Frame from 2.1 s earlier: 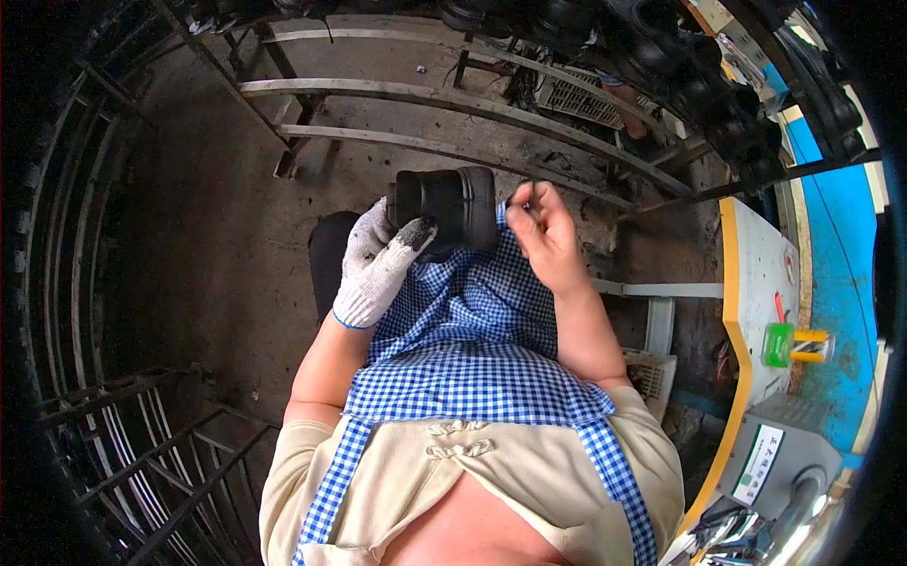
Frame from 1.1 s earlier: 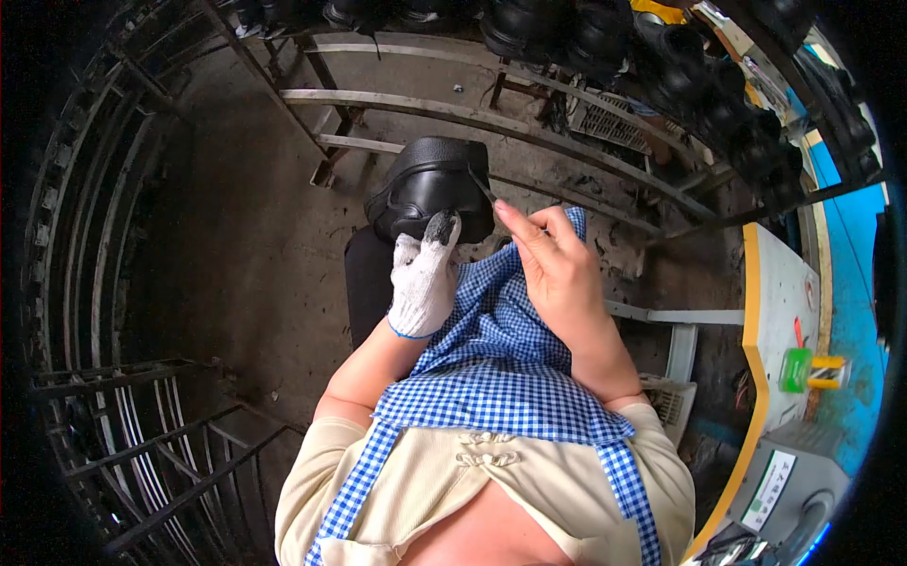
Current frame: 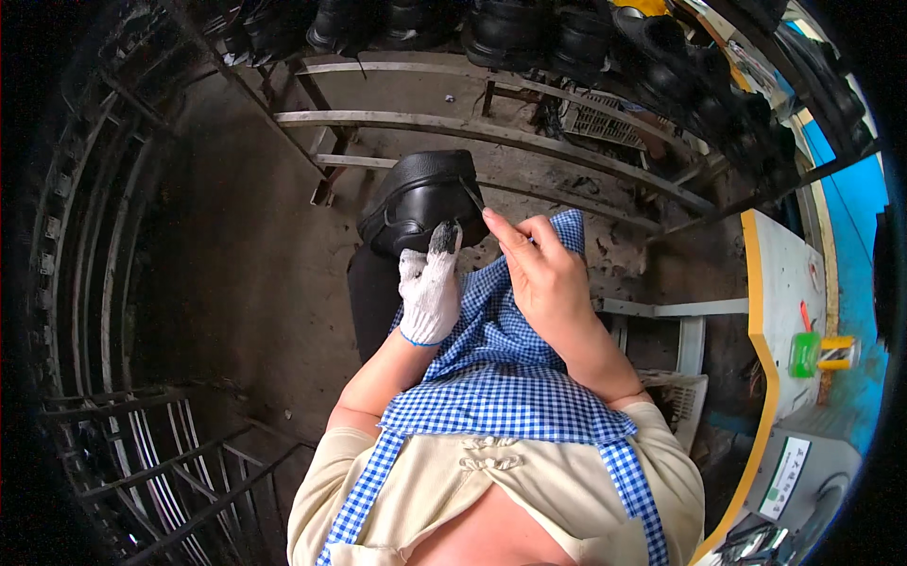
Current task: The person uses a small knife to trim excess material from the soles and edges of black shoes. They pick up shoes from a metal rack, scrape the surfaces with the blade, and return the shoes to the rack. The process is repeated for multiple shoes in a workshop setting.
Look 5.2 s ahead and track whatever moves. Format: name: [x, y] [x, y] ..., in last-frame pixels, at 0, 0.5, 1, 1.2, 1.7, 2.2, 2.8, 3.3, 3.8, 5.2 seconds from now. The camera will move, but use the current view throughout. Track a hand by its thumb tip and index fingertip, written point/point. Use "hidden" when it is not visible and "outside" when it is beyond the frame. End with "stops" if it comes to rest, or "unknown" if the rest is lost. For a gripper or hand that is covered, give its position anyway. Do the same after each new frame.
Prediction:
small knife with yellow handle: [482, 208] [482, 206] [537, 215] hidden hidden hidden [746, 11] [665, 137] [517, 307] [544, 264]
black leather shoe: [424, 204] [426, 203] [462, 221] [465, 234] [547, 231] hidden hidden hidden hidden hidden
black leather shoe: hidden hidden hidden hidden outside outside outside [841, 120] [484, 279] [463, 238]
left hand: [452, 239]/[439, 224] [461, 250]/[448, 222] [465, 255]/[471, 237] [464, 258]/[469, 239] [457, 297]/[463, 251] [443, 274]/[452, 255] [460, 288]/[472, 272] [453, 294]/[468, 274] [448, 301]/[467, 258] [473, 252]/[474, 236]
right hand: [505, 250]/[488, 211] [507, 250]/[488, 211] [505, 231]/[515, 193] [518, 260]/[515, 207] [575, 288]/[593, 225] [819, 170]/[840, 188] [727, 7]/[784, 28] [857, 224]/[870, 211] [500, 313]/[502, 239] [482, 304]/[488, 298]

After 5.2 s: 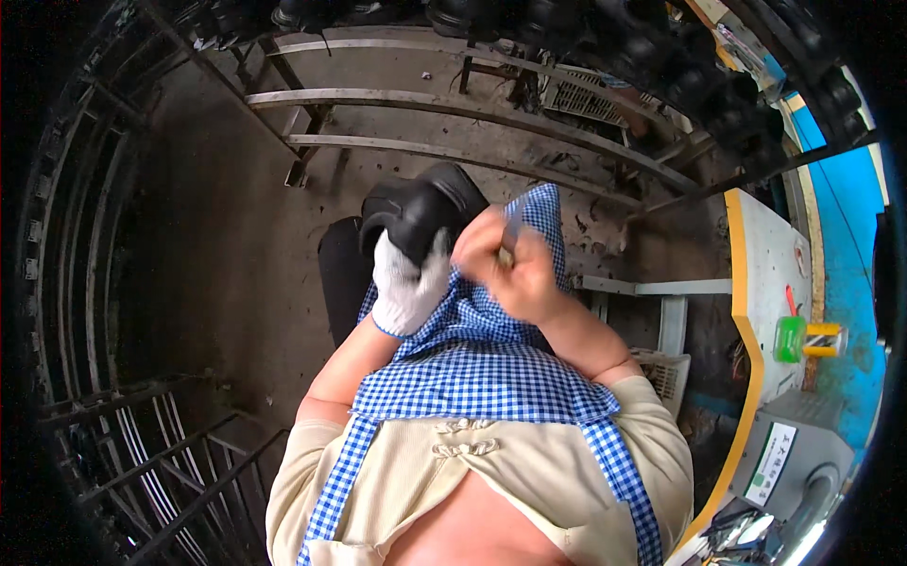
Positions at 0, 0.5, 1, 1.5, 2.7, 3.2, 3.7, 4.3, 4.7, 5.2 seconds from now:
small knife with yellow handle: [510, 238] [528, 188] [496, 205] [472, 217] [453, 230] [456, 228] [474, 226] [482, 222] [474, 205] [525, 207]
black leather shoe: [425, 212] [416, 193] [406, 174] [342, 237] [398, 279] [400, 281] [401, 282] [397, 279] [398, 278] [349, 234]
left hand: [438, 227]/[439, 210] [418, 210]/[423, 190] [444, 296]/[452, 257] [368, 220]/[339, 160] [435, 268]/[419, 201] [431, 267]/[417, 202] [434, 266]/[420, 203] [429, 264]/[418, 201] [427, 264]/[416, 202] [244, 210]/[288, 174]
right hand: [444, 281]/[451, 274] [502, 201]/[496, 190] [508, 218]/[478, 217] [486, 224]/[472, 217] [489, 242]/[458, 226] [496, 240]/[464, 226] [522, 241]/[489, 228] [526, 236]/[497, 224] [506, 225]/[488, 203] [471, 296]/[488, 224]

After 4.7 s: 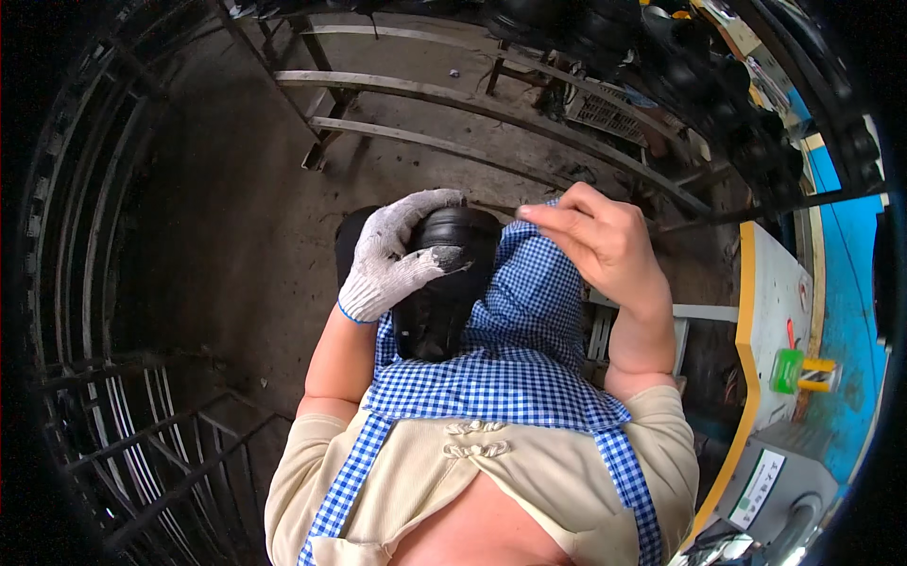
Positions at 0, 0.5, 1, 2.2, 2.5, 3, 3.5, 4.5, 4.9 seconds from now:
small knife with yellow handle: [516, 212] [562, 219] [596, 226] outside hidden [585, 350] [534, 206] hidden hidden
black leather shoe: [446, 279] [380, 227] [455, 213] hidden hidden hidden hidden hidden hidden
black leather shoe: hidden hidden hidden hidden hidden [504, 137] [417, 233] [387, 224] [561, 116]
left hand: [465, 266]/[454, 201] [269, 188]/[318, 156] [325, 169]/[343, 153] [406, 228]/[411, 203] [434, 226]/[440, 201] [369, 162]/[412, 124] [391, 190]/[383, 144] [276, 176]/[321, 141] [317, 202]/[355, 162]
right hand: [545, 235]/[531, 212] [492, 300]/[521, 231] [545, 277]/[546, 217] unknown

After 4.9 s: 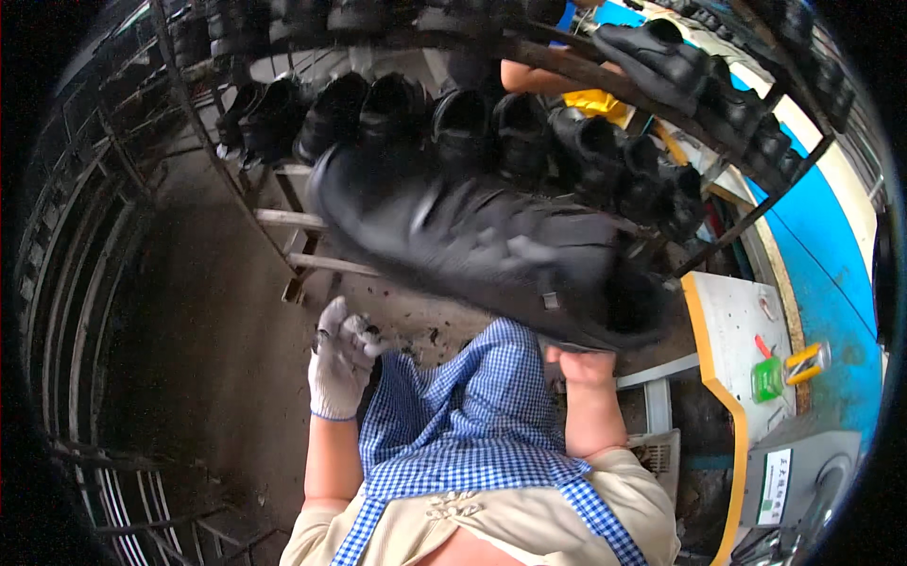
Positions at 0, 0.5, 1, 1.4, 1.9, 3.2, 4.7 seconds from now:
small knife with yellow handle: hidden hidden hidden [468, 19] [456, 407] [428, 347] [477, 332]
black leather shoe: [489, 252] [612, 37] [618, 31] [618, 31] hidden hidden hidden
black leather shoe: [462, 17] [462, 17] [462, 17] outside [374, 341] [400, 392] [360, 358]
left hand: [313, 335]/[340, 302] [353, 341]/[377, 323] [336, 351]/[358, 341] [346, 352]/[372, 342] [318, 311]/[319, 293] [396, 385]/[385, 333] [310, 328]/[317, 300]
right hand: [577, 350]/[579, 287] [612, 74]/[651, 70] [518, 22]/outside [453, 41]/[478, 15] [466, 413]/[455, 401] [459, 359]/[432, 346] [464, 355]/[454, 298]

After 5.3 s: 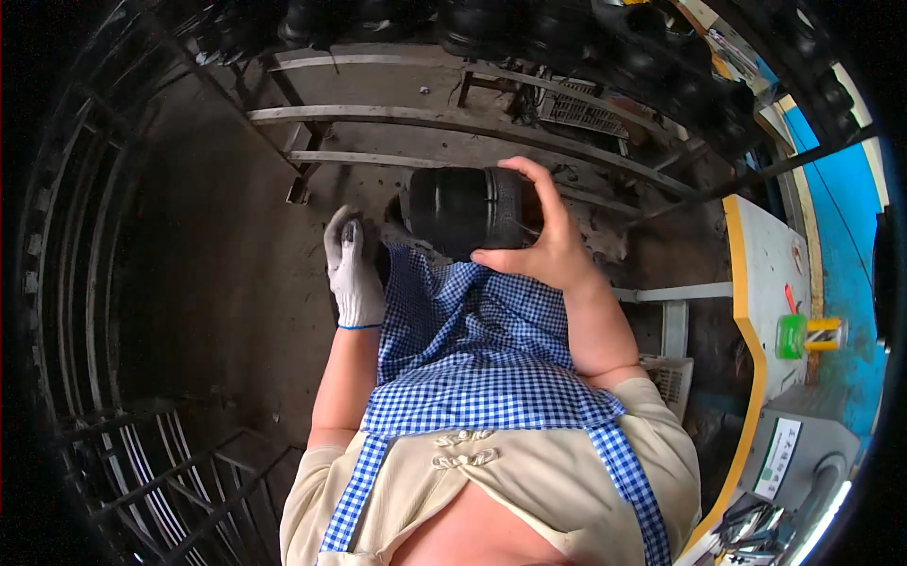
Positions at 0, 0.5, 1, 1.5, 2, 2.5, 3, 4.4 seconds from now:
small knife with yellow handle: [496, 241] [491, 254] [505, 239] [454, 226] [435, 204] [428, 203] [455, 168] hidden
black leather shoe: [462, 211] [440, 231] [440, 244] [377, 202] [368, 208] [366, 212] [400, 222] [410, 273]
left hand: [349, 225]/[350, 210] [435, 257]/[443, 224] [418, 243]/[437, 228] [406, 239]/[390, 209] [408, 245]/[388, 216] [412, 257]/[393, 218] [418, 258]/[413, 232] [299, 267]/[278, 207]
right hand: [478, 261]/[502, 163] [472, 244]/[466, 220] [468, 224]/[472, 217] [470, 247]/[458, 201] [468, 242]/[443, 210] [455, 244]/[435, 205] [463, 194]/[457, 153] [512, 304]/[514, 251]

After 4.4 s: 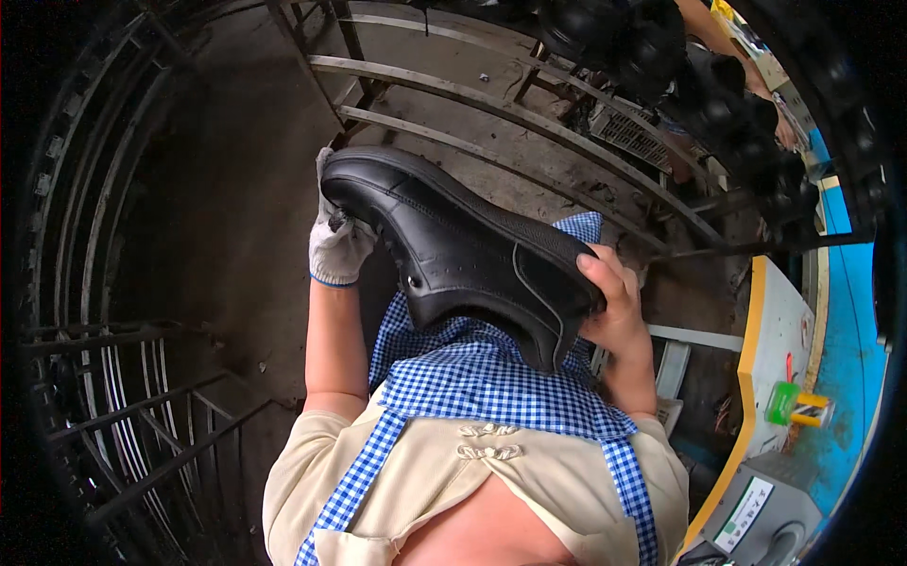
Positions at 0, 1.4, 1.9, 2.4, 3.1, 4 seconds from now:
small knife with yellow handle: hidden hidden [506, 307] [495, 228] [487, 231] [496, 247]
black leather shoe: [462, 252] [480, 190] [458, 204] [467, 195] [468, 171] [482, 190]
left hand: [344, 219]/[331, 153] [441, 269]/[451, 233] [433, 184]/[465, 180] [459, 222]/[460, 199] [468, 236]/[468, 209] [472, 242]/[471, 217]
right hand: [551, 307]/[577, 255] [516, 272]/[540, 220] [510, 285]/[489, 258] [506, 226]/[501, 201] [505, 232]/[513, 212] [512, 244]/[521, 223]

